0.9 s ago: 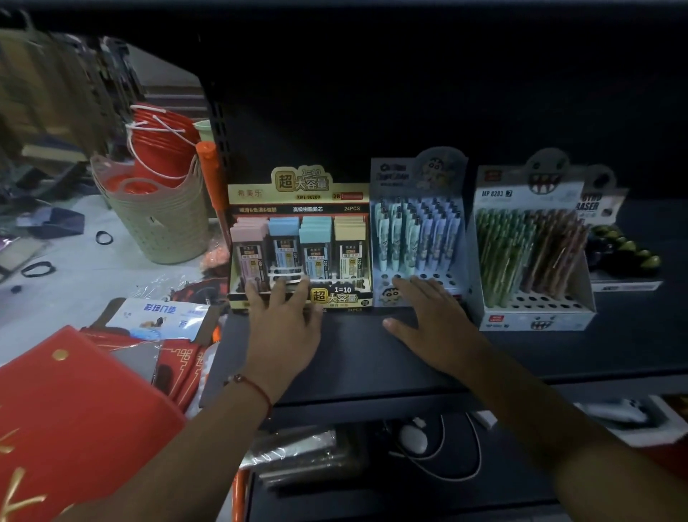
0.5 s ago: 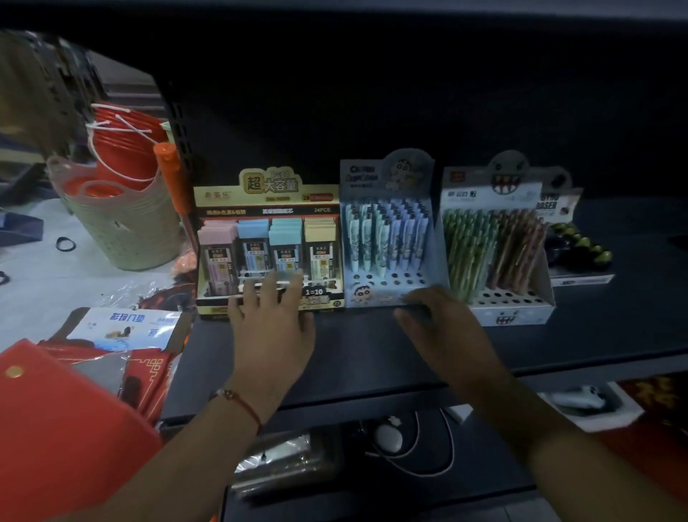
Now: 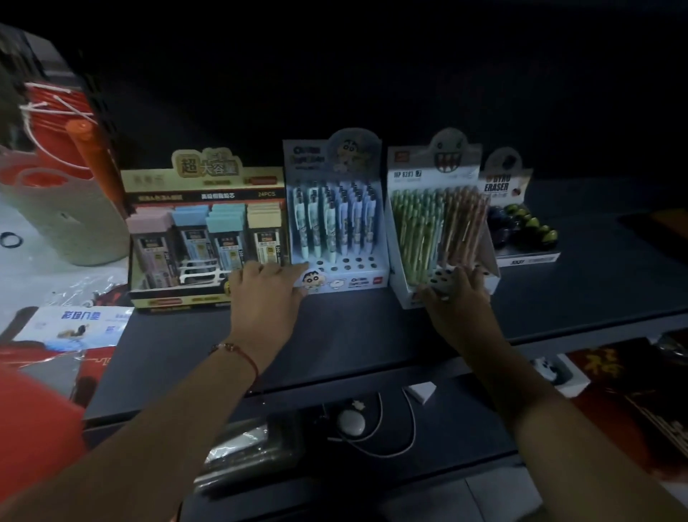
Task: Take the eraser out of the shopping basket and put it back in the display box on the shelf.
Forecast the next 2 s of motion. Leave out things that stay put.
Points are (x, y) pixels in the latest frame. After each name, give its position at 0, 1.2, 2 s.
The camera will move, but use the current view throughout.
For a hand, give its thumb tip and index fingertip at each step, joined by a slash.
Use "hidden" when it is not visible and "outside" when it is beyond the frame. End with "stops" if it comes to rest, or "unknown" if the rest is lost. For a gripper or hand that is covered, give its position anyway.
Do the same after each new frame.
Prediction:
white display box of green and brown pens: (440, 224) (424, 208) (430, 206)
left hand: (301, 285)/(301, 260) (405, 301)/(413, 268) (387, 296)/(385, 255)
right hand: (418, 287)/(450, 271) (462, 258)/(464, 261) (450, 260)/(465, 235)

